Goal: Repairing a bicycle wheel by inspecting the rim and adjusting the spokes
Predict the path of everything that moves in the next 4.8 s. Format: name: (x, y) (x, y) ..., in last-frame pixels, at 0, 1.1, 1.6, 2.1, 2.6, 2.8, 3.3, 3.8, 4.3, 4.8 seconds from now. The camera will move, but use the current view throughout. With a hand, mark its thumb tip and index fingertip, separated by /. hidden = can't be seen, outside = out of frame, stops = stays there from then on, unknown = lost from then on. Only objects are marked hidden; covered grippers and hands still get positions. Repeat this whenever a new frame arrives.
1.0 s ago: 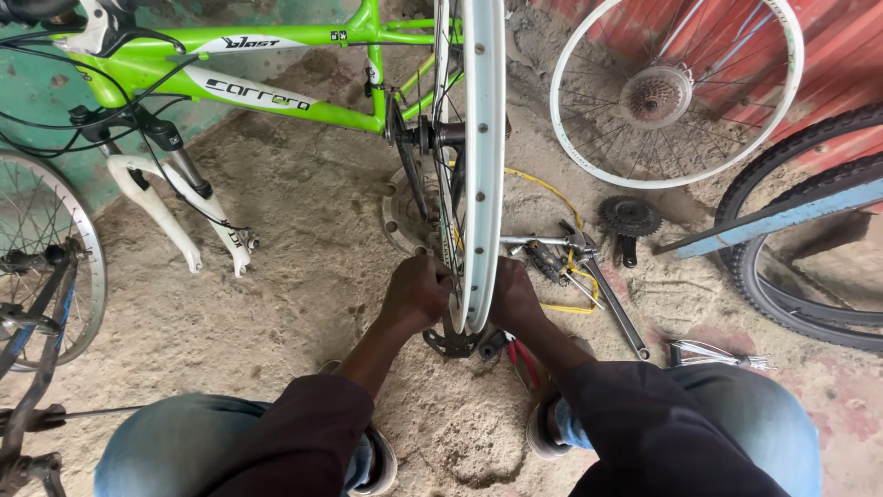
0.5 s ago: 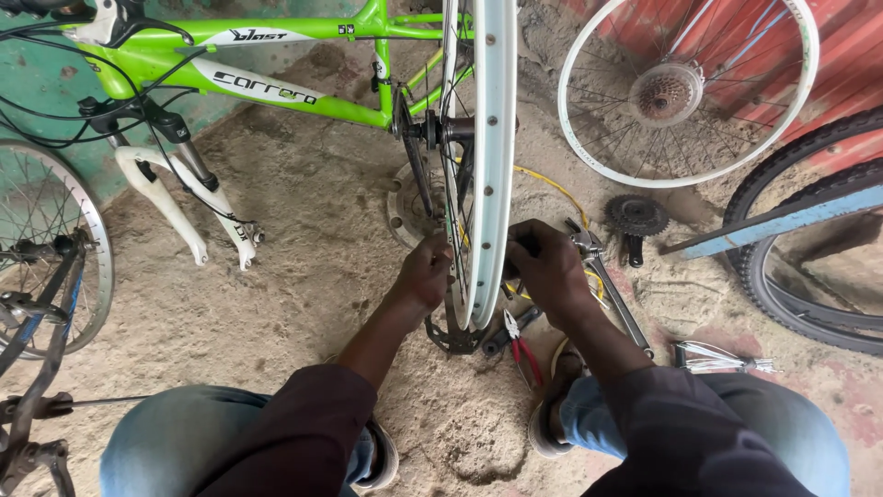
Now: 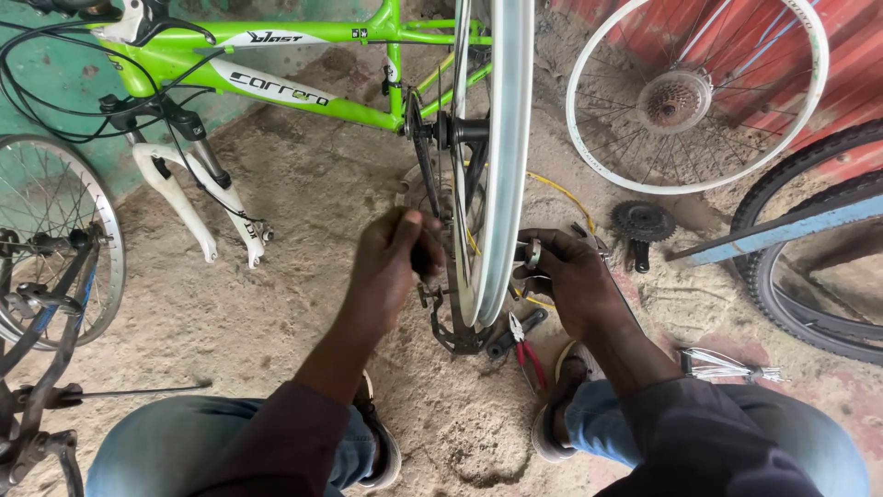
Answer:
left hand: (410, 214)/(436, 225) (434, 250)/(440, 255) (432, 245)/(442, 246) (435, 236)/(447, 248) (440, 226)/(453, 242) (433, 226)/(446, 242) (436, 227)/(450, 244) (393, 202)/(435, 209) (445, 212)/(455, 165) (437, 225)/(451, 236)
right hand: (526, 243)/(518, 235) (485, 329)/(505, 324) (484, 313)/(508, 317) (472, 318)/(499, 315) (474, 317)/(499, 313) (475, 318)/(500, 313) (466, 319)/(501, 312) (464, 315)/(500, 308) (463, 316)/(493, 307) (469, 321)/(501, 308)

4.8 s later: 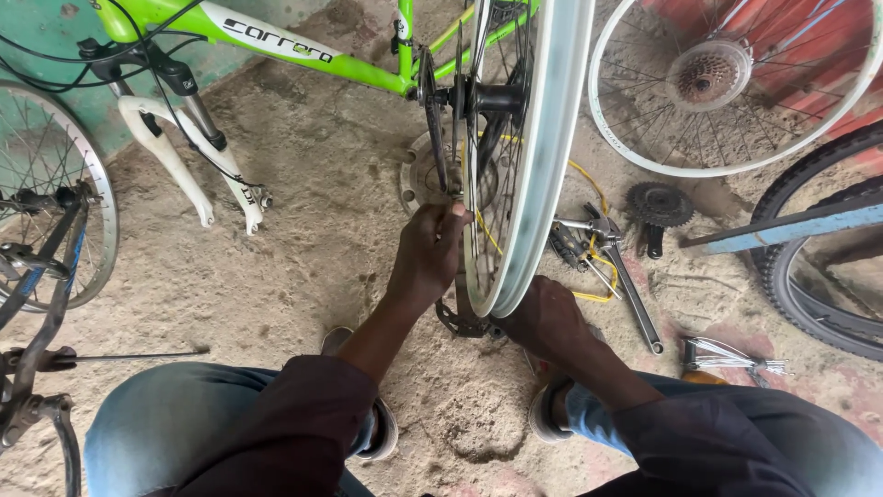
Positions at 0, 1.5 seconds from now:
left hand: (457, 210)/(469, 222) (493, 212)/(498, 219)

